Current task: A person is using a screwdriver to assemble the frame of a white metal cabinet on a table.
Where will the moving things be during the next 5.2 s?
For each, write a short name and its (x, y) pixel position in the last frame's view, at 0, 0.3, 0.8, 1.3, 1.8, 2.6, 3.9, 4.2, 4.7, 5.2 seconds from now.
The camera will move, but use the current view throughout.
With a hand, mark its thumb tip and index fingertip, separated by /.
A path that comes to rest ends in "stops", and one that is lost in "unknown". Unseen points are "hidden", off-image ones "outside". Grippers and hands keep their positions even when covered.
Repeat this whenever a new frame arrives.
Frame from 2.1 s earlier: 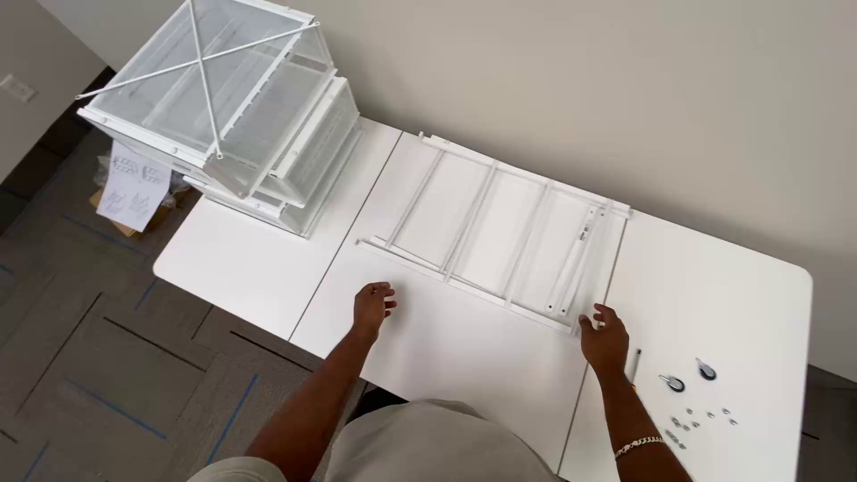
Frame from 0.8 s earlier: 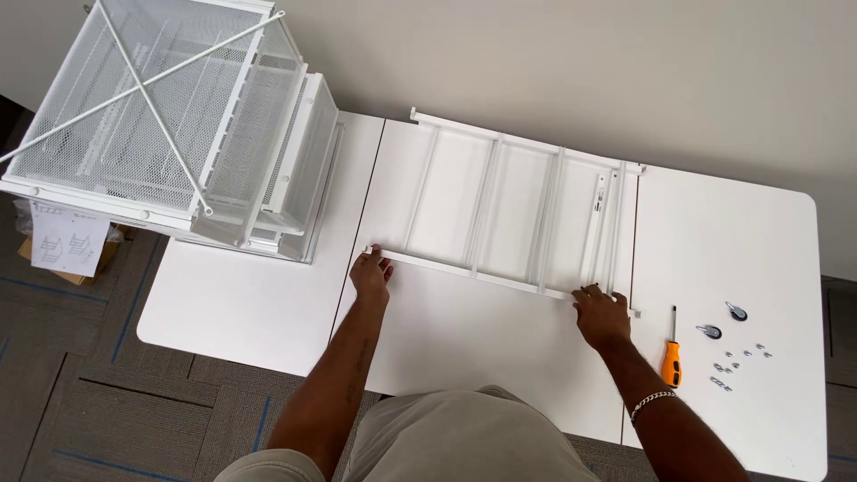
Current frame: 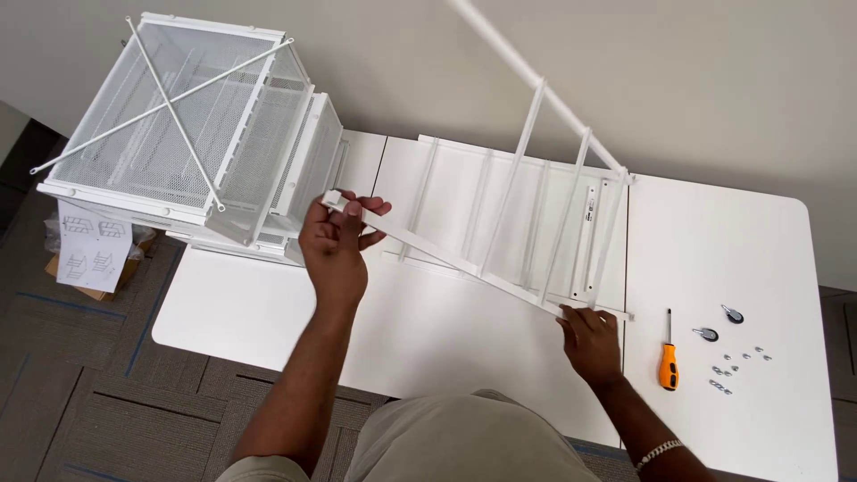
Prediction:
white ladder-like side frame: (516, 187) (499, 181) (414, 216) (483, 209) (449, 210) (445, 212) (472, 225) (481, 217) (504, 205) (510, 203)
left hand: (352, 202)/(352, 196) (296, 265)/(302, 237) (303, 312)/(317, 266) (392, 321)/(418, 297) (392, 321)/(417, 302) (400, 291)/(421, 270) (365, 280)/(371, 286) (359, 281)/(371, 284) (371, 290)/(384, 280) (371, 294)/(384, 282)
right hand: (559, 321)/(562, 308) (500, 313)/(501, 301) (444, 334)/(446, 323) (441, 319)/(444, 311) (439, 323)/(434, 314) (425, 325)/(430, 315) (575, 280)/(580, 272) (587, 271)/(593, 268) (582, 263)/(595, 263) (594, 263)/(600, 260)

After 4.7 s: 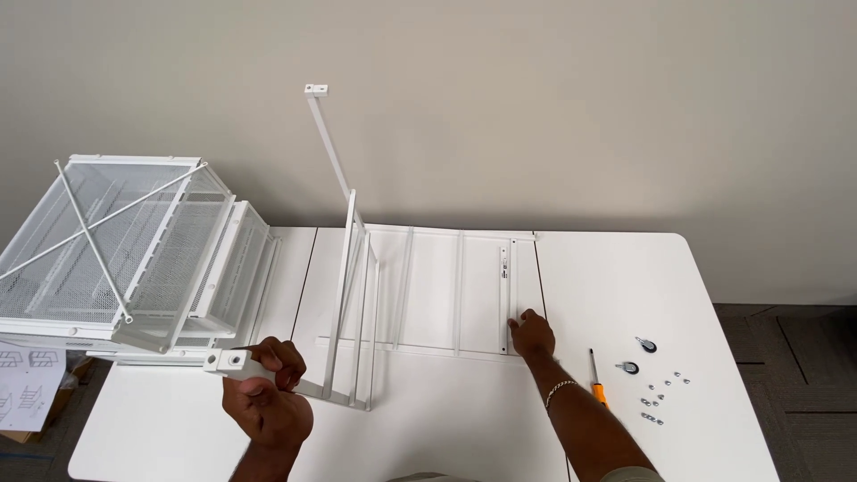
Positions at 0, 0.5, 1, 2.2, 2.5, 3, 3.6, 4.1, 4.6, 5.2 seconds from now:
white ladder-like side frame: (344, 289) (344, 288) (342, 294) (345, 308) (335, 307) (329, 292) (330, 293) (330, 293) (331, 293) (320, 284)
white metal crossbar: (514, 289) (520, 285) (525, 295) (487, 331) (490, 379) (454, 425) (445, 440) (430, 452) (421, 451) (326, 412)
left hand: (251, 380)/(278, 369) (248, 385)/(276, 371) (267, 376)/(281, 375) (264, 373)/(309, 361) (272, 372)/(317, 362) (285, 377)/(327, 365) (290, 377)/(330, 369) (292, 377)/(330, 370) (291, 381)/(329, 373) (298, 393)/(329, 384)
right hand: (511, 320)/(524, 318) (523, 318)/(529, 314) (504, 303)/(506, 291) (427, 328)/(446, 309) (415, 342)/(445, 324) (378, 362)/(417, 340) (367, 368)/(406, 348) (358, 373)/(399, 355) (359, 375)/(396, 356) (367, 388)/(404, 368)

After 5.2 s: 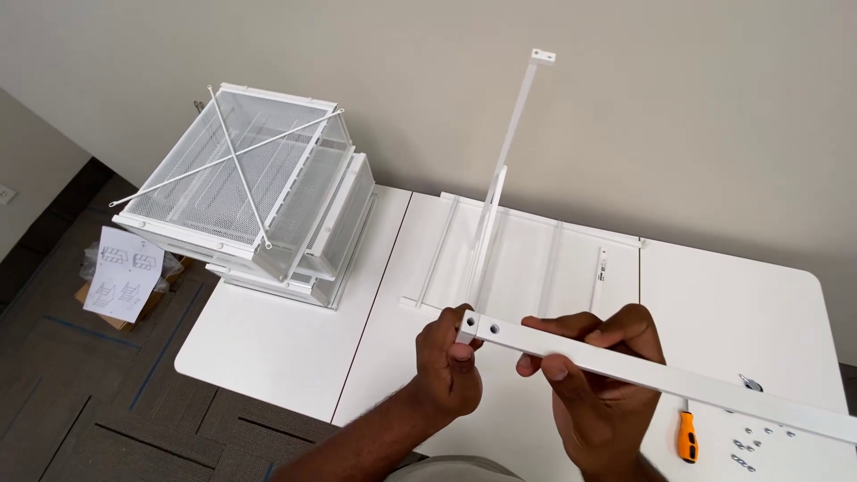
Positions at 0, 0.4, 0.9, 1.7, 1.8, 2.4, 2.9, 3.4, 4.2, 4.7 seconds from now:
white ladder-like side frame: (487, 244) (481, 241) (485, 240) (473, 237) (476, 239) (484, 260) (552, 294) (444, 247) (579, 307) (534, 331)
white metal crossbar: (676, 382) (666, 373) (663, 386) (672, 369) (675, 362) (703, 373) (659, 355) (446, 280) (616, 333) (708, 343)
left hand: (462, 346)/(474, 345) (463, 343)/(478, 331) (462, 344)/(473, 336) (484, 279)/(506, 343) (501, 288)/(496, 351) (503, 292)/(493, 351) (491, 297)/(474, 342) (341, 331)/(374, 280) (493, 295)/(478, 336) (515, 276)/(519, 311)
right hand: (552, 359)/(591, 348) (546, 356)/(583, 341) (543, 362)/(588, 351) (551, 349)/(586, 345) (550, 345)/(586, 339) (591, 403)/(586, 339) (727, 447)/(718, 454) (808, 460)/(815, 453) (790, 422)/(790, 418) outside

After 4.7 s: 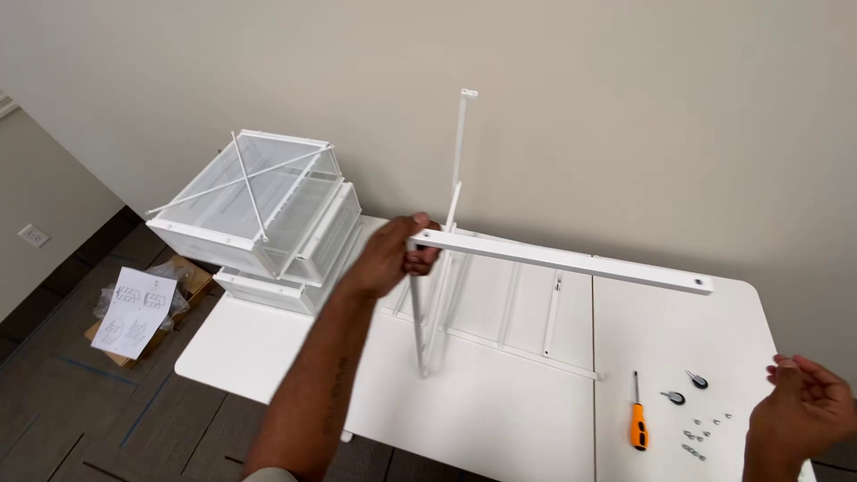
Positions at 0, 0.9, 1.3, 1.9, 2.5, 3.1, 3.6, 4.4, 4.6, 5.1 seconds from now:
white ladder-like side frame: (443, 261) (379, 243) (390, 243) (384, 245) (379, 247) (387, 247) (395, 248) (448, 260) (452, 254) (420, 260)
white metal crossbar: (562, 260) (527, 255) (540, 255) (532, 252) (520, 249) (524, 249) (528, 249) (525, 247) (523, 247) (541, 242)
orange-handled screwdriver: (637, 414) (637, 414) (637, 414) (637, 414) (637, 414) (637, 414) (637, 414) (637, 414) (638, 409) (674, 345)
small silver screw: hidden (417, 221) (417, 227) (403, 226) (400, 224) (399, 224) (412, 226) (402, 228) (399, 229) (412, 228)
left hand: (426, 218)/(431, 246) (423, 201)/(429, 249) (432, 205)/(446, 237) (420, 201)/(426, 236) (407, 194)/(417, 242) (412, 200)/(420, 245) (410, 200)/(417, 248) (399, 209)/(407, 258) (396, 208)/(404, 258) (408, 212)/(416, 244)
right hand: (784, 361)/(788, 359) (435, 230)/(428, 220) (432, 234)/(428, 228) (409, 234)/(415, 230) (416, 228)/(409, 228) (414, 228)/(409, 230) (489, 190)/(486, 184) (639, 425)/(654, 422) (632, 424)/(647, 426) (683, 351)/(694, 353)

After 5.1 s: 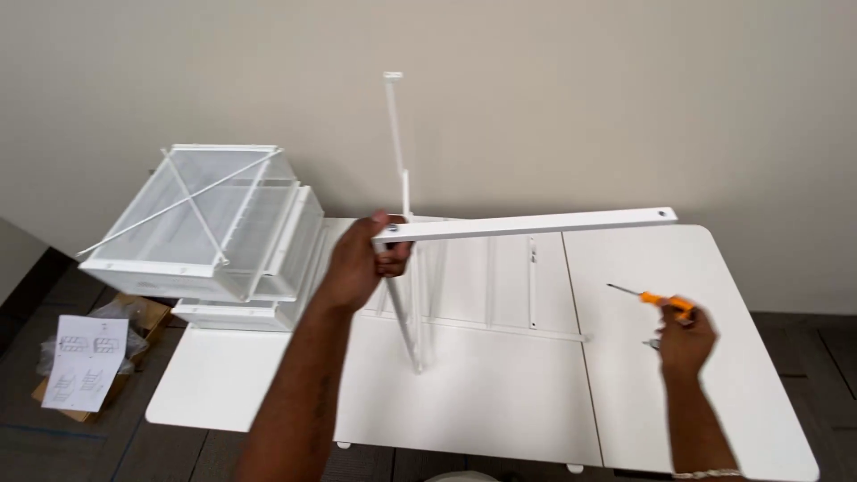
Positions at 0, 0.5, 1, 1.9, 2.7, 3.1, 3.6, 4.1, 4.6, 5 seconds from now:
white ladder-like side frame: (407, 261) (381, 256) (386, 262) (381, 255) (380, 253) (381, 253) (378, 257) (380, 257) (378, 265) (379, 266)
white metal crossbar: (529, 224) (530, 226) (536, 244) (526, 231) stops
orange-handled screwdriver: (653, 299) (606, 266) (458, 163) (783, 246) (662, 263) (743, 231) (387, 133) (363, 139) (344, 151) (341, 155)
small silver screw: (394, 229) (408, 221) (413, 228) (400, 225) stops
left hand: (386, 213)/(400, 246) (403, 208)/(430, 254) (407, 215)/(446, 248) (394, 211)/(434, 241) (390, 214)/(431, 242) (399, 210)/(438, 242) (394, 210)/(422, 236) (395, 208)/(420, 224) stops

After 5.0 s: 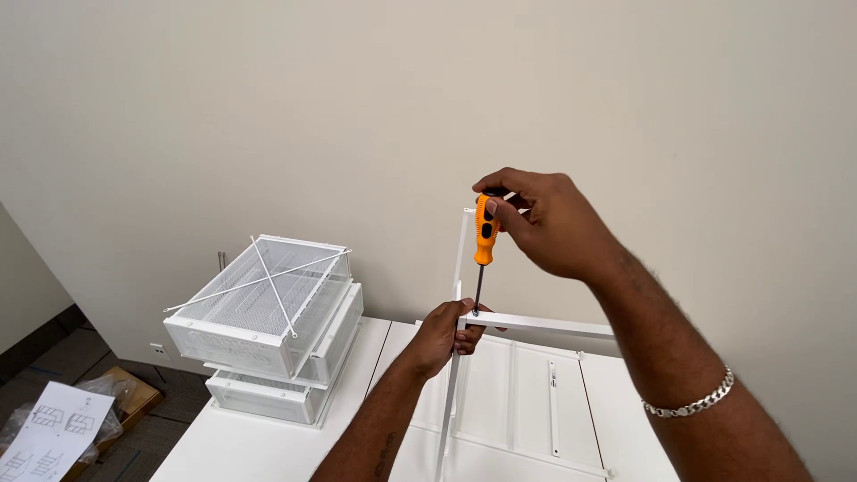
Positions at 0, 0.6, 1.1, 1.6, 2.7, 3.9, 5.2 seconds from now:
left hand: (472, 301)/(493, 315) (477, 303)/(500, 317) (474, 302)/(495, 316) (482, 303)/(502, 316) (467, 299)/(485, 313) (469, 302)/(483, 334) (479, 299)/(498, 333)
right hand: (495, 202)/(475, 189) (482, 225)/(499, 226) (477, 237)/(499, 210) (485, 243)/(508, 227) (462, 237)/(495, 226) (474, 247)/(484, 235) (477, 235)/(494, 231)

